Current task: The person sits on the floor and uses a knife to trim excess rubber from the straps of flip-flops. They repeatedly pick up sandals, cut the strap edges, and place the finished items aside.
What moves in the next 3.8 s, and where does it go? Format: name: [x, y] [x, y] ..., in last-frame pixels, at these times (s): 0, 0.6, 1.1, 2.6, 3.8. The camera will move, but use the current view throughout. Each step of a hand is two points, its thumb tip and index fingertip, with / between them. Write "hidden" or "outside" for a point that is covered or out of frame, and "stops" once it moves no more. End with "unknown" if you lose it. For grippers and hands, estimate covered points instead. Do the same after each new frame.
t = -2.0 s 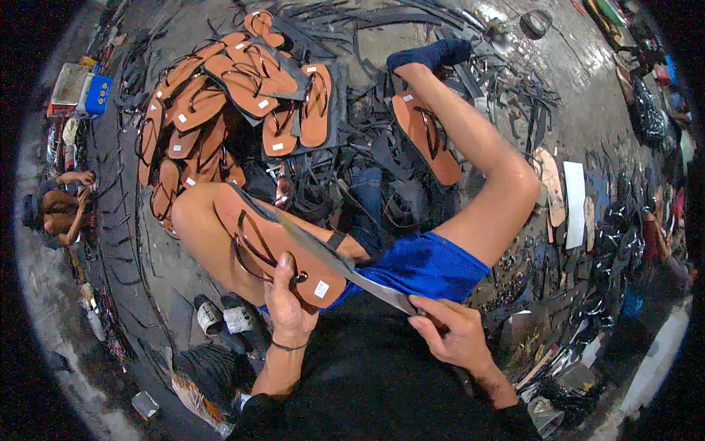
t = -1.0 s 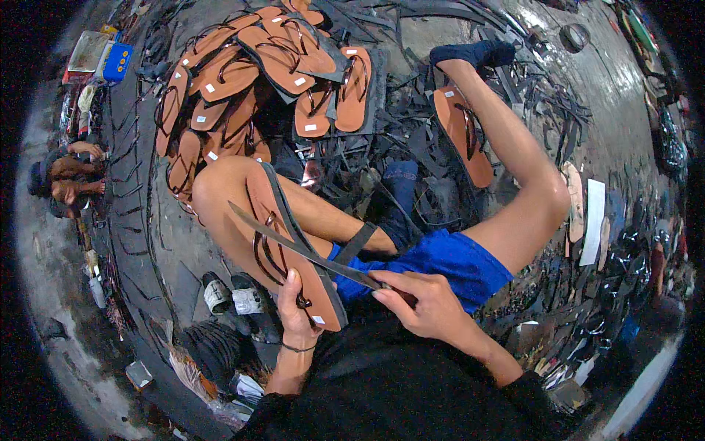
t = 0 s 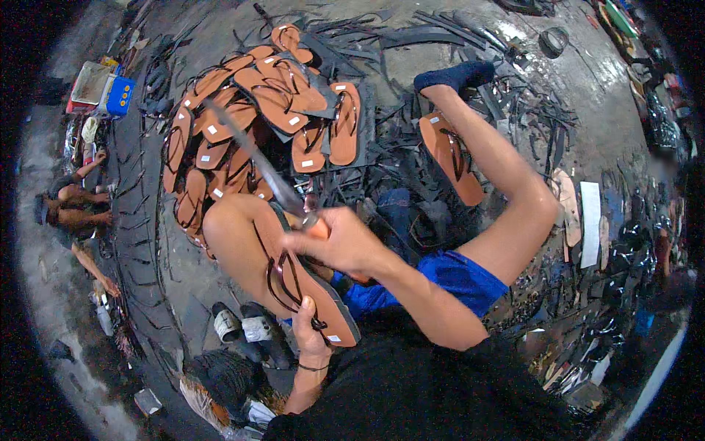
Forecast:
long knife with orange handle: [275, 182] [445, 150] [472, 105] [549, 251] [372, 306]
tan flip-flop with black sole: [302, 281] [205, 170] [276, 199] [276, 199] hidden
tan flip-flop with black sole: [451, 159] [441, 140] [349, 200] [374, 176] [298, 245]
left hand: [302, 298]/[320, 290] [267, 244]/[252, 223] [362, 230]/[352, 203] [371, 195]/[391, 200] [297, 270]/[316, 262]
right hand: [291, 240]/[300, 241] [443, 169]/[449, 157] [445, 155]/[438, 166] [540, 268]/[533, 272] [425, 338]/[424, 318]

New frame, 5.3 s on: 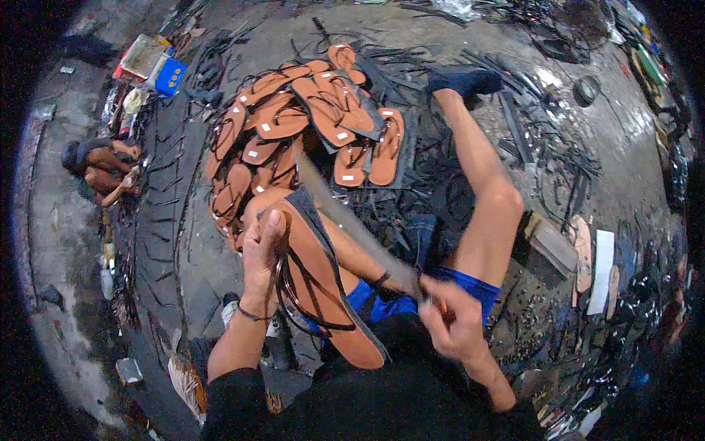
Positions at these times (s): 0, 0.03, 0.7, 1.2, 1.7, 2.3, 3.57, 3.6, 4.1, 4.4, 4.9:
long knife with orange handle: [374, 245] [371, 268] [343, 221] [500, 210] [430, 271] [416, 234] [373, 248] [366, 252] [376, 345] [372, 336] [337, 253]
tan flip-flop with black sole: [319, 281] [319, 283] [346, 310] [361, 198] [361, 210] [359, 237] [353, 296] [354, 299] [337, 307] [346, 308] [354, 318]
left hand: [273, 209]/[281, 204] [273, 211]/[283, 207] [334, 268]/[323, 236] [370, 212]/[376, 203] [369, 211]/[380, 199] [372, 253]/[382, 239] [362, 354]/[363, 318] [364, 355]/[365, 317] [293, 221]/[320, 238] [297, 226]/[324, 242] [305, 234]/[328, 237]
right hand: [420, 309]/[424, 282] [417, 320]/[420, 296] [397, 279]/[394, 259] [495, 259]/[492, 241] [440, 322]/[449, 303] [439, 296]/[448, 274] [385, 313]/[388, 300] [379, 314]/[385, 301] [434, 371]/[433, 350] [421, 367]/[425, 344] [383, 293]/[386, 272]

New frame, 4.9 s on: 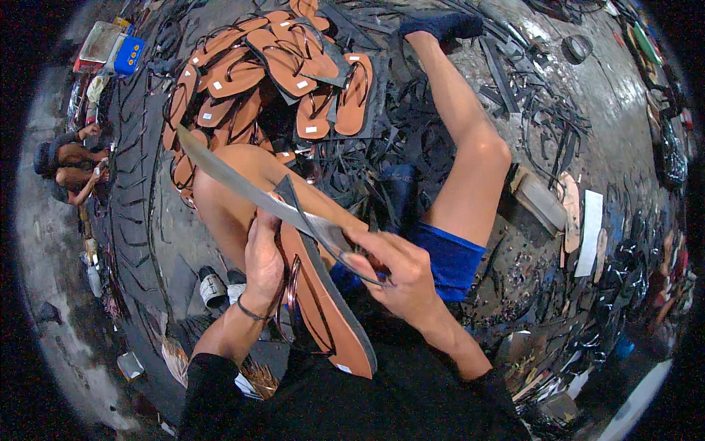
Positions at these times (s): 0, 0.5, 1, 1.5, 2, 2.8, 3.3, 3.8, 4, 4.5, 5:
long knife with orange handle: [292, 216] [328, 247] [317, 264] [265, 239] [308, 168] [386, 122] [386, 122] [403, 126] [396, 127] [391, 117] [332, 264]
tan flip-flop with black sole: [322, 289] [264, 273] [281, 293] [276, 310] [273, 191] [278, 206] [259, 199] [270, 169] [269, 174] [346, 218] [281, 287]
left hand: [258, 196]/[286, 197] [238, 205]/[254, 194] [289, 266]/[291, 250] [331, 299]/[325, 268] [279, 199]/[309, 172] [292, 218]/[306, 203] [315, 235]/[316, 210] [257, 175]/[287, 160] [255, 186]/[293, 166] [373, 269]/[344, 223] [275, 265]/[276, 232]
right hand: [351, 259]/[354, 234] [390, 286]/[395, 261] [419, 299]/[418, 262] [377, 274]/[346, 216] [383, 257]/[385, 204] [372, 214]/[372, 191] [348, 247]/[352, 215] [412, 137]/[422, 132] [403, 150]/[417, 136] [368, 187]/[377, 182] [417, 306]/[415, 281]

